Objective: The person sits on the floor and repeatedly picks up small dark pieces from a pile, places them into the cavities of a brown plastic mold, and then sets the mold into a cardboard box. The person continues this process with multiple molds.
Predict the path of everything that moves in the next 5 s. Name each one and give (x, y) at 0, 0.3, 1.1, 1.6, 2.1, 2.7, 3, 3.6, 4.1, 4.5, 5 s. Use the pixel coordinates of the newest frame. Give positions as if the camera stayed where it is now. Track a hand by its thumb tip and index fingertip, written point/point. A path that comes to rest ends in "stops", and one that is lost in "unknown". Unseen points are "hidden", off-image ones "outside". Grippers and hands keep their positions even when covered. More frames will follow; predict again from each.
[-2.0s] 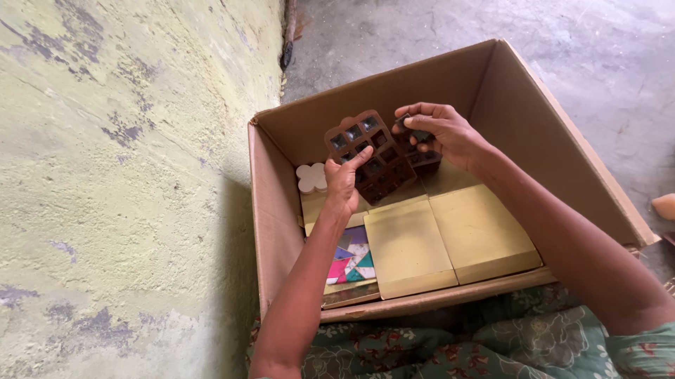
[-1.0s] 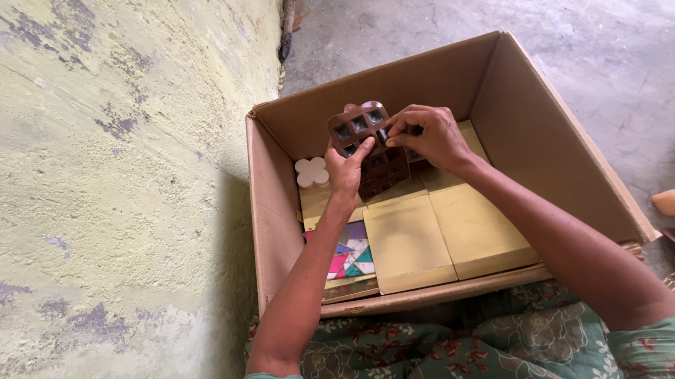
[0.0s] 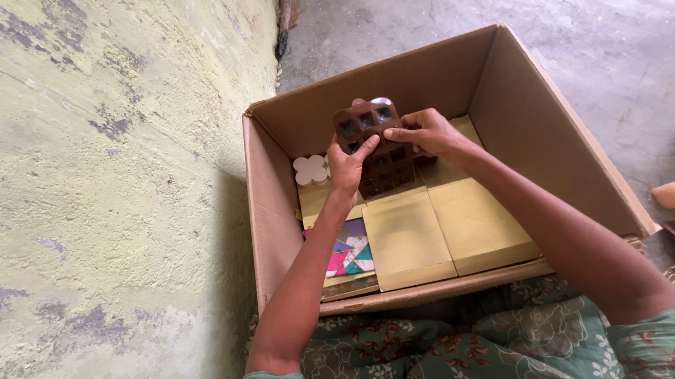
brown silicone mold with square cavities: (373, 146) (379, 141) (363, 145) (366, 146) (366, 147) (369, 150) (371, 151) (376, 149) (381, 143) (379, 128) (379, 138)
handful of small dark pieces: hidden hidden (405, 122) (395, 125) (385, 133) (387, 137) (389, 138) hidden hidden hidden hidden
left hand: (375, 137)/(367, 129) (373, 135)/(370, 123) (363, 135)/(356, 128) (369, 136)/(358, 128) (370, 137)/(358, 128) (373, 138)/(361, 127) (375, 139)/(365, 130) (378, 138)/(371, 129) (385, 151)/(375, 132) (368, 131)/(363, 115) (373, 137)/(370, 129)
right hand: (388, 135)/(397, 143) (393, 121)/(394, 128) (410, 125)/(400, 117) (398, 129)/(395, 121) (395, 132)/(394, 122) (393, 137)/(396, 126) (394, 138)/(399, 126) (394, 136)/(396, 128) (406, 107)/(405, 130) (391, 127)/(388, 122) (387, 137)/(387, 111)

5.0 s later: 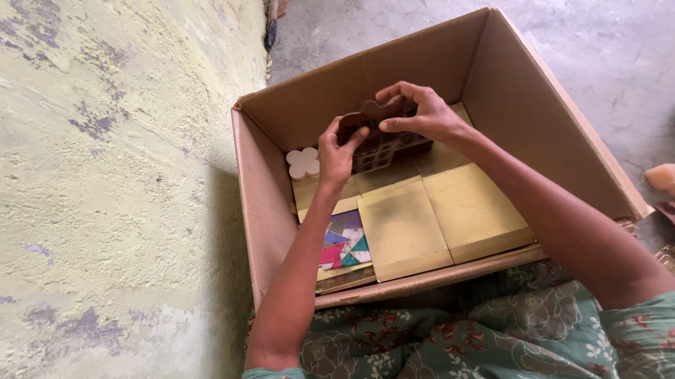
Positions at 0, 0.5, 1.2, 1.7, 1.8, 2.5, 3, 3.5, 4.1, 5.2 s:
brown silicone mold with square cavities: (374, 128) (383, 128) (398, 112) (389, 121) (390, 129) (387, 131) (384, 128) (382, 125) (383, 126) (383, 120)
left hand: (368, 128)/(365, 120) (382, 146)/(365, 124) (369, 155)/(366, 148) (356, 145)/(351, 146) (357, 148)/(349, 152) (347, 139)/(342, 138) (342, 141)/(348, 133) (339, 139)/(343, 131) (346, 145)/(343, 138) (343, 139)/(347, 138)
right hand: (382, 127)/(381, 101) (388, 103)/(392, 91) (408, 83)/(412, 87) (426, 97)/(432, 91) (425, 106)/(434, 88) (424, 118)/(419, 106) (425, 124)/(418, 108) (425, 121)/(418, 103) (434, 133)/(424, 119) (433, 124)/(423, 115)

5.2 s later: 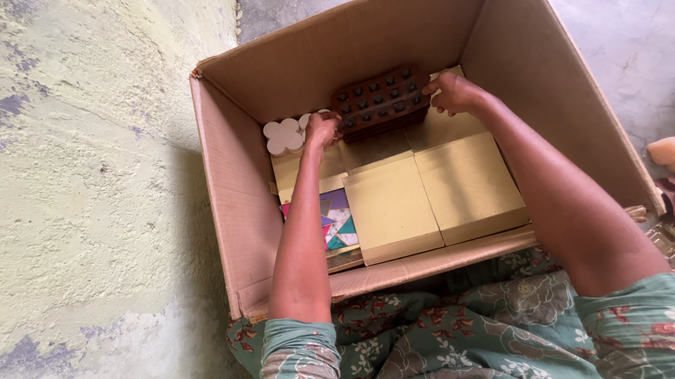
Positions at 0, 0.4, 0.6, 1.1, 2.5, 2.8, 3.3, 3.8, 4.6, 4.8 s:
left hand: (337, 120)/(341, 118) (343, 120)/(339, 116) (347, 121)/(338, 118) (374, 145)/(359, 144) (385, 204)/(380, 181) (394, 206)/(388, 182) (387, 203)/(382, 181) stops
right hand: (436, 102)/(425, 90) (435, 105)/(424, 92) (437, 106)/(427, 91) (424, 129)/(420, 138) (623, 226)/(612, 219) outside outside outside outside outside

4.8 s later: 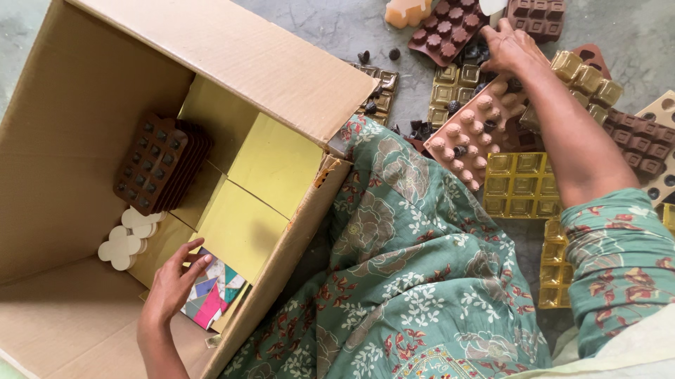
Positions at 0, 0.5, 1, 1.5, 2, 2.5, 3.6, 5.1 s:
handful of small dark pieces: (478, 49) (497, 39) (500, 67) (483, 77) (473, 75) (470, 95) (466, 64) hidden
right hand: (482, 70)/(484, 33) (483, 54)/(491, 22) (550, 52)/(509, 40) (502, 70)/(492, 49) (485, 84)/(479, 54) (481, 74)/(463, 67) (476, 54)/(475, 58) (489, 64)/(492, 47)

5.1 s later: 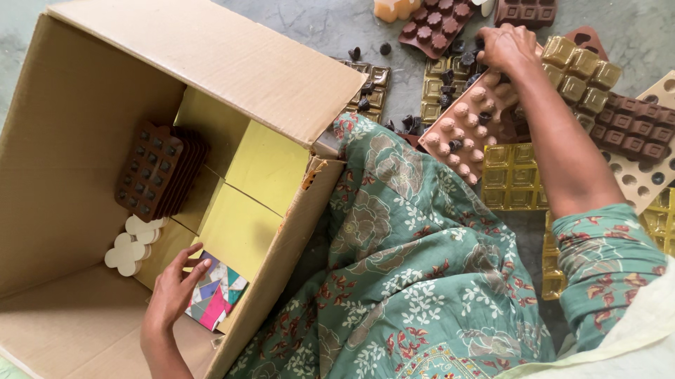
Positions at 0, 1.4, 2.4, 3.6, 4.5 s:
brown silicone mold with square cavities: (525, 11) outside (432, 73) (25, 298) (51, 273)
left hand: (210, 260)/(198, 245) (208, 261)/(198, 244) (204, 281)/(189, 258) outside/(39, 253) outside/(8, 285)
right hand: (479, 56)/(481, 38) (530, 15)/(536, 6) (454, 47)/(460, 51) (135, 294)/(137, 292) (190, 213)/(196, 212)

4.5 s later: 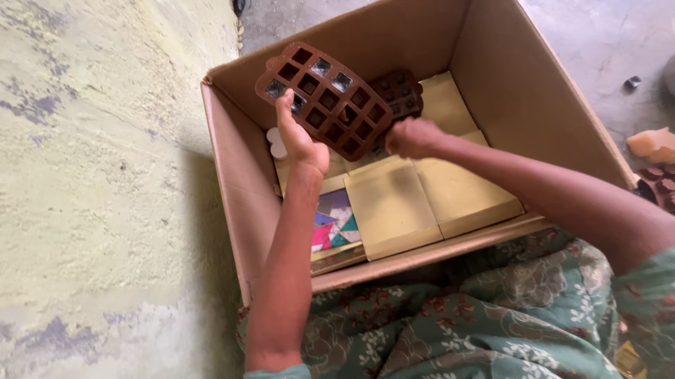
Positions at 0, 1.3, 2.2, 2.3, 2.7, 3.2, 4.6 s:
brown silicone mold with square cavities: (325, 100) (354, 117) (354, 122) (356, 120) (364, 126) (376, 123) (337, 105)
left hand: (284, 93)/(297, 81) (331, 101)/(331, 88) (336, 102)/(330, 96) (337, 101)/(331, 93) (339, 118)/(344, 102) (348, 106)/(361, 100) (298, 101)/(313, 90)
right hand: (393, 147)/(393, 150) outside (608, 146)/(622, 138) (628, 166)/(641, 163) outside/(674, 206) (527, 16)/(494, 18) (381, 161)/(349, 117)

